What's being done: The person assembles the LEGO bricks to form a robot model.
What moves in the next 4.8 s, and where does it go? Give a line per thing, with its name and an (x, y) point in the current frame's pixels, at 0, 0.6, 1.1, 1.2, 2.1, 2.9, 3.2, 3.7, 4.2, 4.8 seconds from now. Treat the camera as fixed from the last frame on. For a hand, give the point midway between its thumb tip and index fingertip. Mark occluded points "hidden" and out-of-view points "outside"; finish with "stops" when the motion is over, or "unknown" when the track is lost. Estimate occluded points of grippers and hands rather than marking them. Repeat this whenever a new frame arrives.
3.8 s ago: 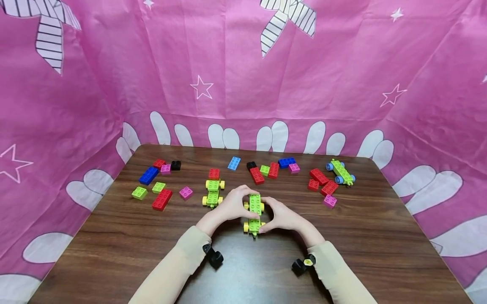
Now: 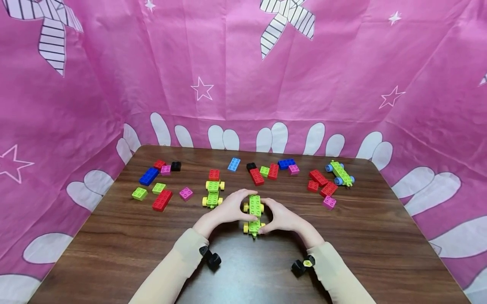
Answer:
right hand: (262, 217) (263, 216) (271, 207) (276, 202) (316, 185) (318, 184) (318, 184) stops

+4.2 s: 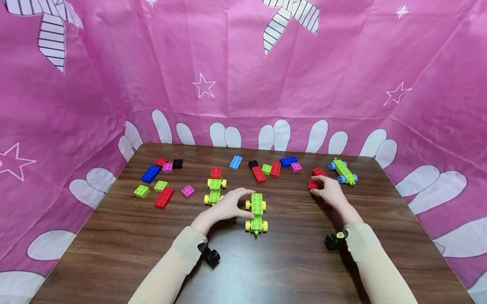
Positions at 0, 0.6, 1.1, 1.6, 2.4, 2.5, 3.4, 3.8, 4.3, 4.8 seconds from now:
small red square brick: (313, 185) (312, 185) (302, 182) (284, 183) (264, 187) (262, 189) (258, 193) stops
right hand: (319, 185) (318, 184) (307, 182) (289, 182) (265, 188) (264, 189) (260, 195) stops

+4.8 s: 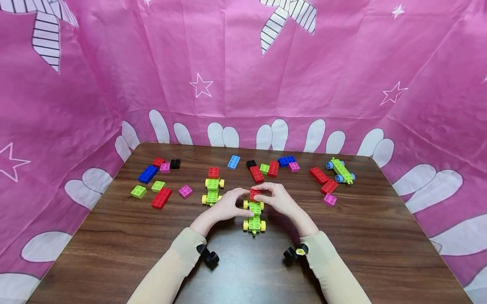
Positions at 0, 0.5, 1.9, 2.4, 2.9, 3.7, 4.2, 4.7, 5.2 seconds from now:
long lime green brick: (255, 206) (255, 206) (255, 207) (255, 207) (255, 206) (255, 206) (260, 205) (273, 200) (284, 196)
green car base with yellow wheels: (255, 220) (254, 220) (255, 221) (255, 220) (255, 220) (255, 219) (259, 218) (273, 213) (283, 209)
small red square brick: (255, 194) (255, 194) (255, 194) (255, 194) (255, 194) (255, 194) (260, 193) (273, 187) (284, 184)
right hand: (257, 194) (257, 194) (258, 195) (257, 195) (259, 195) (261, 196) (267, 194) (281, 188) (292, 184)

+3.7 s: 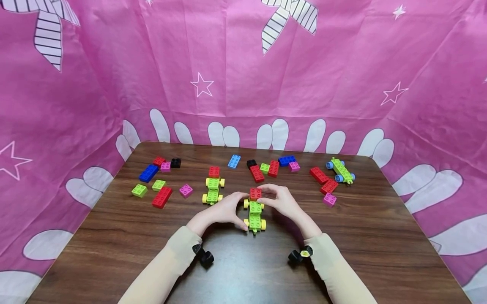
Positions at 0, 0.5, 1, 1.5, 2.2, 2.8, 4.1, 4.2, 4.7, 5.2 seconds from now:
long lime green brick: (256, 205) (260, 204) (274, 199) (284, 196) (291, 192) stops
green car base with yellow wheels: (255, 219) (259, 217) (273, 212) (284, 209) (290, 203) (293, 200) (287, 199) stops
small red square brick: (256, 193) (260, 192) (274, 187) (284, 183) (291, 179) (293, 177) stops
left hand: (254, 213) (257, 212) (269, 207) (280, 204) (287, 199) (290, 197) (283, 197) (282, 196) (273, 191) (264, 193)
right hand: (262, 195) (267, 193) (281, 187) (292, 184) (299, 179) (301, 177) (301, 176) (301, 175) (301, 171) (290, 164)

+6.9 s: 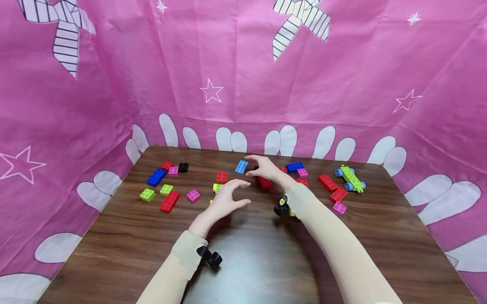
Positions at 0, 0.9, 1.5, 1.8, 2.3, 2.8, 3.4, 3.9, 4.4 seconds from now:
light blue brick: (241, 166) (241, 166) (241, 168) (241, 168) (239, 168) (242, 164) (247, 167) (249, 176) (254, 187)
left hand: (255, 194) (249, 189) (245, 186) (245, 185) (243, 184) (242, 180) (240, 178) (243, 180) (250, 188)
right hand: (250, 166) (246, 167) (245, 169) (245, 169) (246, 168) (248, 165) (252, 168) (254, 178) (259, 189)

